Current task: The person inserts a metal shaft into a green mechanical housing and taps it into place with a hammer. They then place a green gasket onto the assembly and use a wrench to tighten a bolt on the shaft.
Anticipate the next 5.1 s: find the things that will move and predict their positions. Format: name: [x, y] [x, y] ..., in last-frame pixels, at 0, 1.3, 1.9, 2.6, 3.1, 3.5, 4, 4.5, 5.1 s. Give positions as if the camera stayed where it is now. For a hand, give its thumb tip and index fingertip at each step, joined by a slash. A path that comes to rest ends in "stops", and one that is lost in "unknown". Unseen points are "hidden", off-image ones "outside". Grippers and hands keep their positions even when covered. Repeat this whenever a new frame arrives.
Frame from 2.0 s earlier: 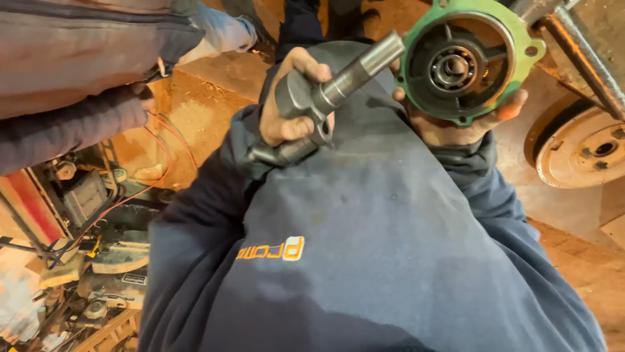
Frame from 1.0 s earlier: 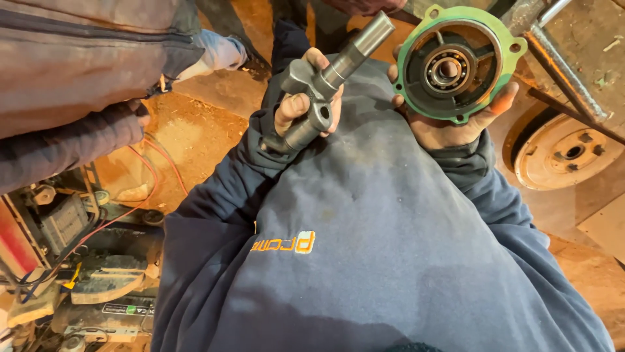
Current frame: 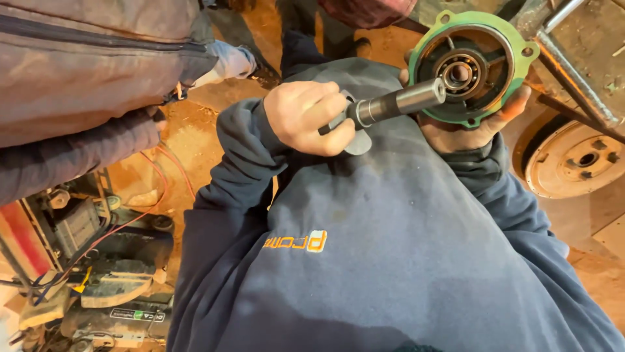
steel crankshaft: [353, 114] [358, 119] [372, 119] [392, 110] [405, 114] [406, 112] [409, 106] [379, 123] [399, 128]
round green bearing housing: [467, 68] [445, 81] [433, 86] [413, 81] [423, 78] [415, 76] [422, 77] [412, 90] [434, 97]
left hand: [345, 120]/[350, 124] [354, 144]/[366, 96] [362, 138]/[375, 91] [380, 129]/[392, 82] [388, 134]/[412, 81] [381, 123]/[419, 78] [406, 122]/[422, 66] [395, 162]/[390, 98] [421, 164]/[420, 120]
right hand: [532, 94]/[466, 41] [497, 121]/[429, 60] [468, 140]/[418, 59] [474, 130]/[399, 83] [476, 90]/[401, 47] [464, 95]/[397, 47] [474, 95]/[392, 46] [459, 108]/[388, 51] [489, 127]/[402, 51]

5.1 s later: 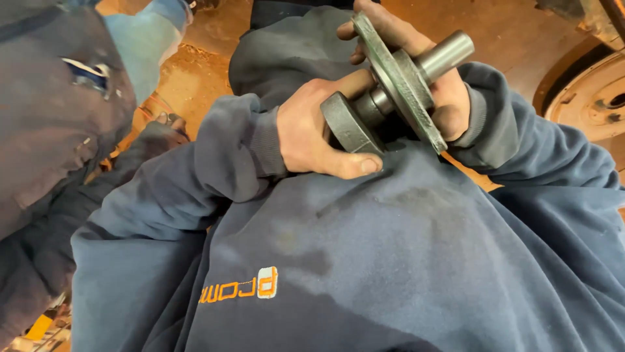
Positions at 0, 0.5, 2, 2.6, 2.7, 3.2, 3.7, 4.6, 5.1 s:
steel crankshaft: [353, 119] [337, 119] [122, 132] [107, 137] [103, 132] [118, 133] [140, 148] [156, 149] [165, 146]
round green bearing housing: [398, 80] [380, 93] [91, 138] [98, 128] [94, 122] [143, 127] [142, 155] [188, 132] [173, 137]
left hand: [373, 171]/[384, 107] [354, 168]/[349, 79] [139, 173]/[149, 117] [118, 178]/[136, 117] [109, 176]/[139, 125] [120, 178]/[153, 129] [144, 190]/[165, 145] [150, 194]/[178, 130] [165, 189]/[183, 124]
right hand: [459, 132]/[366, 8] [406, 137]/[372, 11] [77, 182]/[78, 66] [73, 165]/[96, 58] [72, 153]/[88, 52] [141, 187]/[141, 57] [168, 191]/[99, 83] [174, 156]/[183, 70] [170, 161]/[157, 80]

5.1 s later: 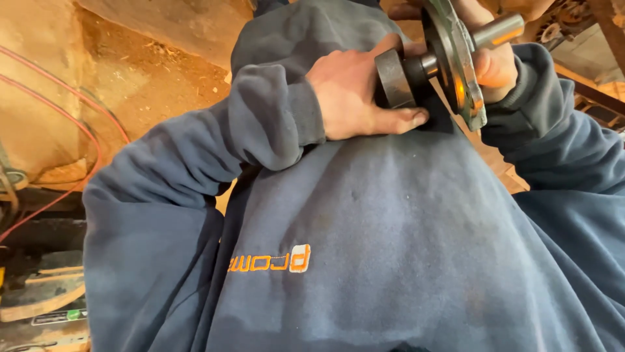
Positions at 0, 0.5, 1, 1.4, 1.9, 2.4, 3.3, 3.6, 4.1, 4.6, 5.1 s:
steel crankshaft: [396, 78] [384, 80] [494, 79] [534, 10] outside outside [574, 106] [575, 123] [518, 149] [561, 109] [606, 24]
round green bearing housing: [454, 54] [443, 63] [486, 80] [534, 20] outside outside [602, 99] [606, 118] [551, 143] [586, 132] outside
left hand: [420, 125]/[410, 53] [407, 125]/[404, 58] [460, 149]/[516, 66] [479, 84]/[517, 26] [605, 52]/outside outside [582, 131]/[578, 96] [582, 148]/[573, 125] [530, 165]/[534, 144] [542, 156]/[541, 129] [578, 32]/outside
right hand: [483, 73]/outside [462, 69]/[412, 4] [534, 149]/outside [571, 73]/outside outside outside [620, 105]/[606, 61] outside/[611, 88] [567, 153]/[558, 112] [598, 148]/[615, 95] outside

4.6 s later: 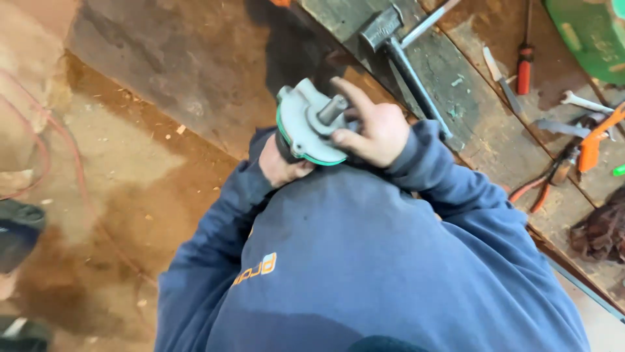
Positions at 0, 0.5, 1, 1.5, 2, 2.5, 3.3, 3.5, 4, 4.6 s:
steel crankshaft: [327, 114] [329, 24] [292, 1] outside outside outside outside outside outside outside
round green bearing housing: [312, 123] outside outside outside outside outside outside outside outside outside
metal-handled hammer: [405, 68] [405, 68] [405, 68] [405, 68] [405, 68] [405, 68] [408, 66] [402, 78] [347, 29] [345, 34]
left hand: [313, 166]/[318, 139] [313, 32]/outside outside outside outside outside outside outside outside outside
right hand: [331, 146]/[334, 86] [300, 30]/outside outside outside outside outside [396, 45]/[415, 35] [390, 86]/[411, 65] [326, 21]/[325, 28] [315, 24]/[317, 28]

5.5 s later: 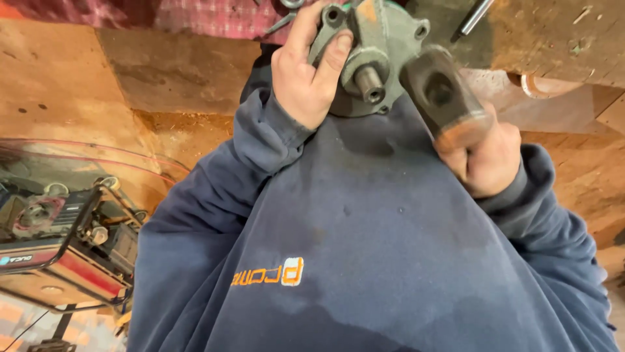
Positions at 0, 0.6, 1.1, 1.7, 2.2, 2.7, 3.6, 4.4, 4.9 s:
steel crankshaft: [367, 80] [374, 74] [371, 79] [377, 80] [382, 81] [381, 77] [383, 71] [388, 76] [393, 70]
round green bearing housing: [367, 57] [376, 50] [374, 53] [379, 53] [385, 54] [385, 49] [387, 44] [393, 45] [397, 41]
metal-handled hammer: [451, 103] [460, 98] [440, 95] [435, 97] [456, 118] [444, 100] [450, 98] [438, 98] [457, 96]
left hand: [346, 35]/[335, 4] [358, 32]/[345, 4] [361, 28]/outside [364, 29]/outside [363, 29]/outside [363, 33]/[353, 4] [367, 25]/outside [374, 20]/outside [375, 14]/outside
right hand: [434, 130]/[448, 107] [441, 132]/[453, 113] [435, 125]/[454, 105] [432, 126]/[451, 106] [445, 140]/[448, 117] [437, 139]/[453, 102] [438, 131]/[453, 102] [437, 121]/[453, 104] [447, 134]/[450, 123]

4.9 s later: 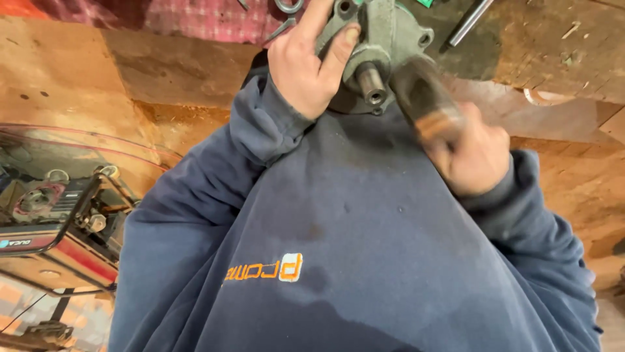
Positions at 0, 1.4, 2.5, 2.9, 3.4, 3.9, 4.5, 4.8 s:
steel crankshaft: [369, 80] [358, 77] [375, 70] [377, 69] [372, 73] [336, 95] [352, 131] [369, 168]
round green bearing housing: [373, 53] [356, 49] [381, 40] [385, 30] [379, 42] [347, 71] [311, 165] [319, 199]
metal-handled hammer: [432, 108] [420, 71] [460, 109] [428, 90] [427, 97] [538, 46] [523, 27] [523, 27]
left hand: [351, 26]/outside [328, 52]/[312, 0] [386, 6]/outside [390, 7]/outside [384, 3]/outside [345, 41]/[321, 48] [257, 150]/[304, 131] [269, 189]/[321, 168]
right hand: [425, 143]/[428, 133] [424, 104]/[449, 79] [440, 125]/[453, 112] [430, 130]/[430, 122] [426, 126]/[445, 99] [522, 56]/[550, 36] [439, 121]/[412, 26] [417, 170]/[403, 117]

